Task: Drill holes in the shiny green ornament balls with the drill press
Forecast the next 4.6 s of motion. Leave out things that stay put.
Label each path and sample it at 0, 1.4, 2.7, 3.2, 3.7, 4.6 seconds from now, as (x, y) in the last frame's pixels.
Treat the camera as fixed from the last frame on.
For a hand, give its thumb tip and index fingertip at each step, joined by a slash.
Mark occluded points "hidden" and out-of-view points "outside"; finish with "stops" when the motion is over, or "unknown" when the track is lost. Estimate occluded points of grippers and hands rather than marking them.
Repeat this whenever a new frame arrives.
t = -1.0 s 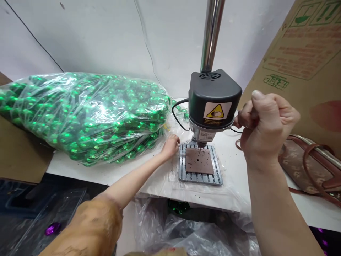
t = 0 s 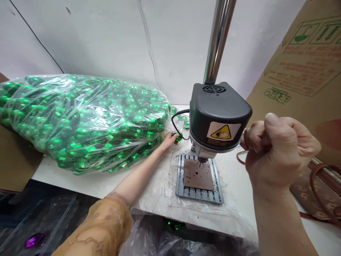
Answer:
shiny green ornament ball: (178, 137) (196, 166) (199, 170) (200, 170) (200, 170) (184, 232)
drill press feed lever: (244, 141) (249, 149) (248, 152) (244, 153) (239, 155) (246, 145)
left hand: (180, 131)/(180, 132) (199, 173)/(195, 154) (206, 178)/(198, 163) (205, 178)/(198, 163) (206, 178)/(198, 164) outside/(197, 244)
right hand: (265, 118)/(273, 149) (274, 119)/(270, 149) (274, 132)/(270, 161) (263, 158)/(267, 179) (250, 174)/(258, 189) (265, 117)/(270, 146)

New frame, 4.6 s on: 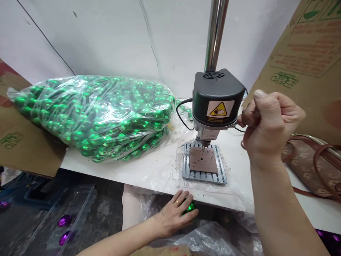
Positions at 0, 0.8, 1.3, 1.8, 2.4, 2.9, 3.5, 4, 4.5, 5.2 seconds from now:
shiny green ornament ball: hidden hidden hidden hidden hidden hidden hidden hidden (162, 142) (193, 151)
clear plastic bag of green balls: (100, 117) (98, 116) (95, 117) (92, 117) (95, 117) (95, 118) (101, 116) stops
left hand: (190, 231)/(202, 215) (151, 134)/(145, 120) (150, 116)/(152, 118) (157, 121)/(165, 111) (161, 114)/(164, 117) (163, 114)/(167, 112) (175, 131)/(179, 130) (178, 129)/(181, 125) (161, 141)/(159, 137) (195, 151)/(193, 145)
right hand: (256, 94)/(260, 119) (253, 97)/(257, 123) (251, 97)/(257, 123) (253, 96)/(255, 122) (254, 96)/(256, 124) (254, 98)/(256, 125) (254, 98)/(257, 126) (256, 98)/(256, 125) (256, 99)/(257, 126) (262, 99)/(261, 127)

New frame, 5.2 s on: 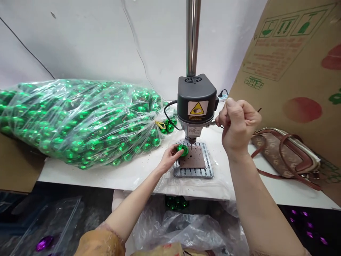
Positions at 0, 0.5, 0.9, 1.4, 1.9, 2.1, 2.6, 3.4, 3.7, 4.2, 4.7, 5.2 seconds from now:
shiny green ornament ball: (182, 150) (186, 150) (190, 152) (192, 153) (192, 153) (192, 153) (192, 153) (192, 154) (190, 153) (186, 207) hidden hidden
drill press feed lever: (217, 122) (218, 121) (218, 121) (218, 121) (218, 121) (217, 124) (217, 125) (216, 129) (217, 121) stops
left hand: (184, 149)/(182, 145) (187, 149)/(185, 143) (193, 152)/(190, 145) (194, 156)/(192, 146) (195, 157)/(191, 146) (195, 157)/(191, 146) (195, 157)/(191, 146) (195, 157)/(191, 147) (194, 158)/(189, 148) (184, 196)/(187, 189) unknown
right hand: (229, 99)/(232, 122) (230, 98)/(233, 122) (229, 98)/(233, 121) (230, 98)/(234, 122) (229, 101)/(231, 123) (230, 110)/(234, 131) (226, 126)/(232, 142) (220, 139)/(229, 152) (226, 100)/(231, 123) (227, 100)/(232, 122) (227, 104)/(231, 125) (228, 104)/(231, 126)

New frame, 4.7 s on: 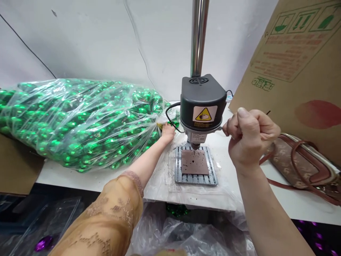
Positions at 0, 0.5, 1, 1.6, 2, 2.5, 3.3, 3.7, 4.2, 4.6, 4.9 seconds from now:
shiny green ornament ball: hidden (174, 146) (189, 152) (194, 158) (195, 158) (195, 158) (195, 158) (195, 158) (191, 180) hidden hidden
drill press feed lever: (225, 129) (225, 129) (228, 130) (228, 130) (228, 130) (226, 132) (224, 135) (224, 137) (226, 125) stops
right hand: (240, 109)/(243, 134) (240, 110)/(244, 134) (243, 109)/(243, 134) (243, 110)/(244, 135) (243, 110)/(244, 135) (241, 126)/(246, 147) (232, 143)/(241, 158) (229, 149)/(239, 163) (237, 97)/(243, 122) (238, 100)/(242, 124) (238, 100)/(242, 124)

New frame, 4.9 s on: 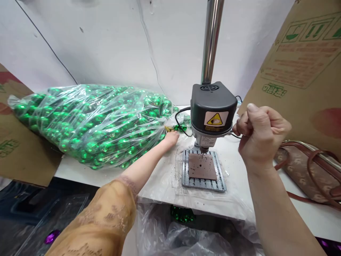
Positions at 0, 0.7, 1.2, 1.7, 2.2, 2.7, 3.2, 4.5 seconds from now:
shiny green ornament ball: (176, 129) (178, 146) (189, 159) (191, 154) (197, 156) (201, 160) stops
drill press feed lever: (236, 129) (237, 130) (238, 132) (239, 132) (239, 133) (238, 133) (239, 132) (235, 139)
left hand: (176, 138)/(180, 138) (175, 142)/(178, 140) (191, 156)/(188, 152) (195, 156)/(191, 149) (201, 159)/(196, 150) (207, 167)/(200, 154) stops
right hand: (248, 106)/(252, 129) (251, 105)/(252, 130) (252, 106)/(254, 131) (254, 105)/(254, 131) (254, 108)/(254, 133) (252, 108)/(252, 133) (253, 110)/(254, 135) (242, 148)/(250, 164)

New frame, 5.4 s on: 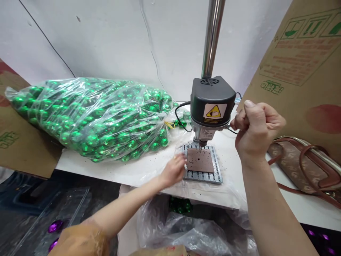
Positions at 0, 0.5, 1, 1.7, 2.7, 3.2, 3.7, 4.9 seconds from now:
shiny green ornament ball: hidden hidden (181, 127) (190, 148) (200, 155) (200, 155) (200, 154) hidden
drill press feed lever: (233, 124) (231, 121) (231, 123) (234, 125) (235, 126) (233, 129) (232, 130) (234, 124)
right hand: (246, 103)/(250, 125) (244, 104)/(249, 127) (245, 104)/(249, 127) (249, 104)/(250, 127) (250, 106)/(249, 130) (245, 126)/(249, 146) (239, 137)/(246, 153) (247, 101)/(249, 124)

